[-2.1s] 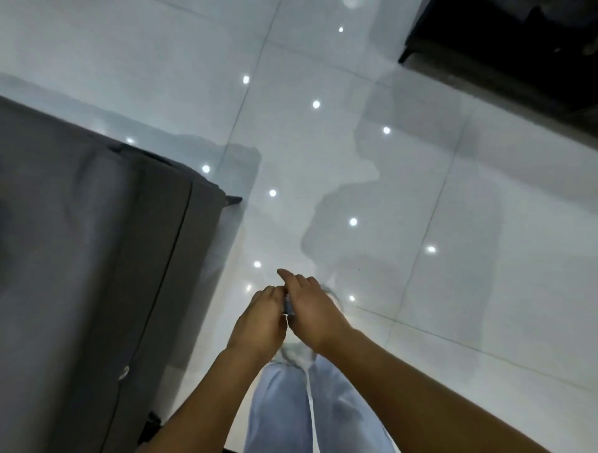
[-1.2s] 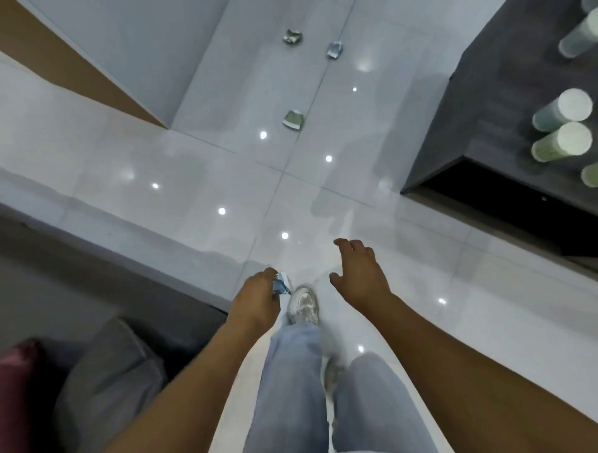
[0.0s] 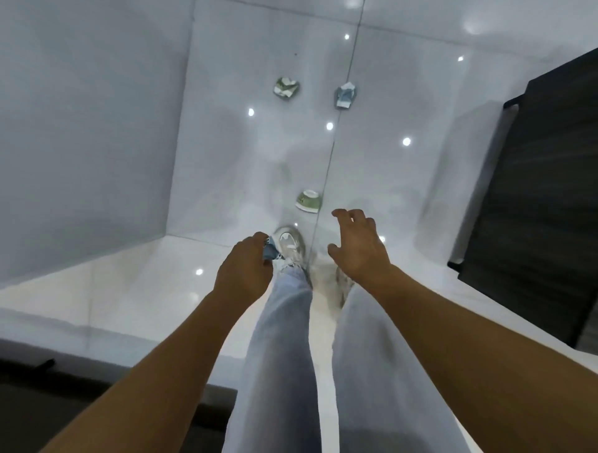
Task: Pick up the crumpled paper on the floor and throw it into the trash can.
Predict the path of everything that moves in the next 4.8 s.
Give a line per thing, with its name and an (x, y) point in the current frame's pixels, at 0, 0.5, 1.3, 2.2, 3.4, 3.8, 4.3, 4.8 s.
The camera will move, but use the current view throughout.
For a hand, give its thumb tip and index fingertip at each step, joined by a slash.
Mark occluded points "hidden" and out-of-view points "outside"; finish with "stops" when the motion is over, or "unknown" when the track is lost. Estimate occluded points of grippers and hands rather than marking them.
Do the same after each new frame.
crumpled blue paper cup: (271, 250) (276, 207) (291, 201) outside outside outside outside outside
flattened green paper cup: (309, 201) (309, 201) (317, 197) outside outside outside outside outside
left hand: (264, 256)/(268, 245) (272, 210)/(274, 202) (285, 204)/(289, 196) outside/(509, 430) outside outside outside outside
right hand: (332, 242)/(336, 209) (311, 210)/(308, 186) (326, 207)/(319, 185) outside outside outside outside outside

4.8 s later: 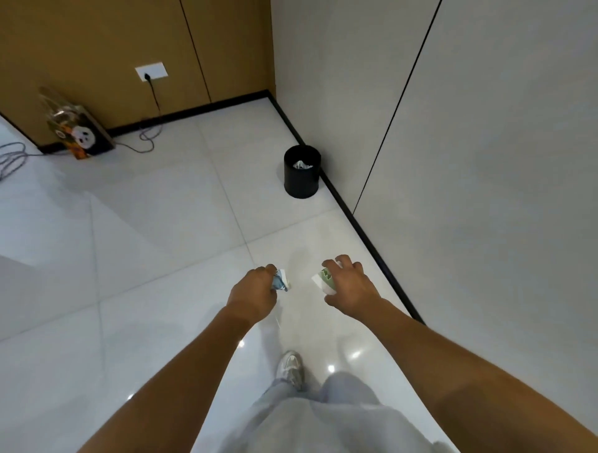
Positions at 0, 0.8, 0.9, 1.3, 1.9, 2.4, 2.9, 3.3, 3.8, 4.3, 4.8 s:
crumpled blue paper cup: (280, 281) (284, 118) (281, 110) (275, 82) (281, 107) (296, 120) hidden hidden hidden hidden hidden
flattened green paper cup: (325, 279) (316, 130) (313, 121) (302, 101) (299, 118) (297, 124) (297, 124) hidden hidden hidden hidden
left hand: (269, 285)/(274, 274) (279, 118)/(280, 116) (275, 109)/(277, 108) (270, 81)/(271, 81) (277, 107)/(277, 106) (293, 120)/(292, 119) (297, 114)/(294, 114) (269, 102)/(265, 103) (232, 160)/(222, 166) (265, 318)/(258, 336) outside
right hand: (330, 294)/(325, 262) (316, 126)/(316, 113) (311, 117)/(311, 105) (300, 94)/(302, 85) (297, 112)/(300, 104) (309, 122)/(310, 119) (305, 115)/(305, 110) (282, 101)/(276, 99) (238, 152)/(223, 154) (252, 283)/(231, 304) (171, 440)/outside

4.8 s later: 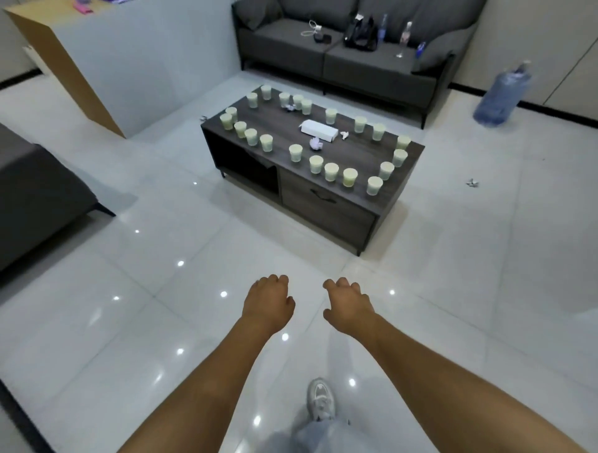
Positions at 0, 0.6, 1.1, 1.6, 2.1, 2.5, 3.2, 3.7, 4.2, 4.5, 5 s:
crumpled green paper cup: (204, 119) (204, 119) (204, 119) (204, 119) (204, 119) (204, 119) (204, 119) (204, 119) (204, 119) (201, 119) (198, 107)
left hand: (290, 291)/(284, 278) (187, 196)/(183, 193) (151, 137)/(149, 137) (139, 87)/(139, 90) (129, 52)/(130, 53) (150, 36)/(151, 39) (159, 30)/(161, 33) (177, 60)/(178, 63) (191, 104)/(193, 105) (196, 109)/(198, 110) (194, 106)/(202, 103)
right hand: (332, 307)/(328, 284) (224, 201)/(221, 191) (183, 140)/(183, 134) (167, 86)/(168, 84) (150, 57)/(154, 55) (168, 44)/(172, 44) (175, 33)/(182, 35) (186, 66)/(193, 67) (198, 113)/(204, 110) (201, 118)/(205, 116) (194, 105)/(201, 104)

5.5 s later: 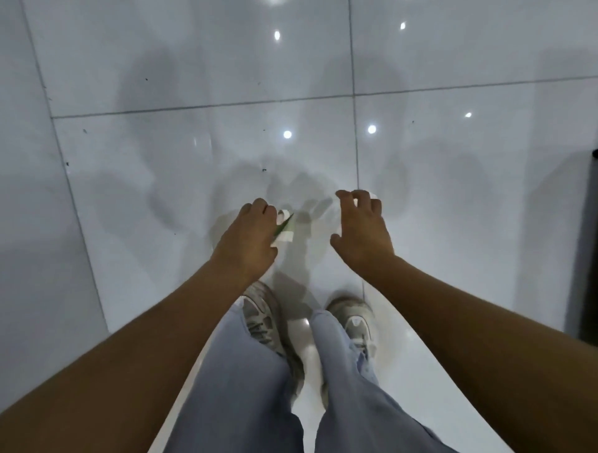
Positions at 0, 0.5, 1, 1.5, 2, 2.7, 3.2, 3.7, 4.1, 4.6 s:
crumpled green paper cup: (283, 226) (294, 218) (511, 364) hidden hidden hidden hidden hidden hidden outside
crumpled blue and white paper cup: (365, 198) (360, 207) outside hidden hidden hidden hidden hidden hidden outside
left hand: (277, 242)/(276, 217) (293, 233)/(285, 210) outside/(497, 318) unknown
right hand: (337, 232)/(339, 191) (365, 230)/(354, 203) outside unknown

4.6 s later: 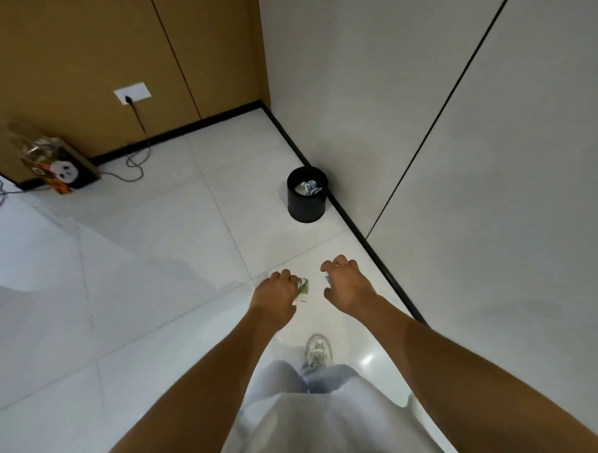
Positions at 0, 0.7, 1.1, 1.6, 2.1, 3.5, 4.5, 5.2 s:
crumpled green paper cup: (302, 289) (288, 153) (289, 136) (288, 153) (306, 148) hidden hidden hidden
crumpled blue and white paper cup: (328, 278) (311, 151) (311, 130) (302, 148) hidden hidden hidden hidden
left hand: (295, 301)/(297, 277) (284, 157)/(283, 148) (287, 138)/(285, 134) (288, 154)/(284, 151) (308, 155)/(303, 149) (259, 317)/(256, 331) outside unknown
right hand: (332, 285)/(324, 266) (311, 153)/(308, 145) (312, 132)/(310, 128) (305, 152)/(308, 144) (315, 156)/(319, 150) (249, 294)/(227, 306) outside unknown

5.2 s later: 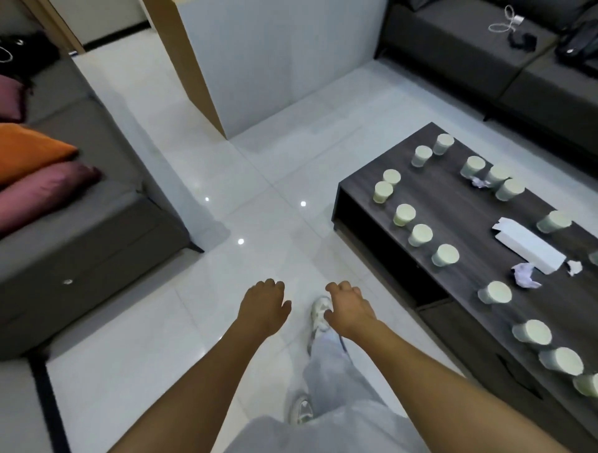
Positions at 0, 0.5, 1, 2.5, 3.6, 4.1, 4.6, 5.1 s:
flattened blue paper cup: hidden (436, 138) (436, 138) (436, 138) (436, 138) (436, 138) (441, 136) (487, 85)
left hand: (289, 297)/(280, 288) (291, 151)/(285, 151) (308, 70)/(305, 71) outside/(486, 4) (508, 37)/(507, 42) (463, 101)/(464, 105) (456, 120)/(456, 125) (492, 83)/(491, 88)
right hand: (332, 308)/(329, 288) (323, 155)/(324, 147) (329, 83)/(335, 81) (492, 18)/(500, 24) (496, 49)/(500, 60) (447, 119)/(447, 130) (441, 131)/(444, 139) (484, 81)/(496, 91)

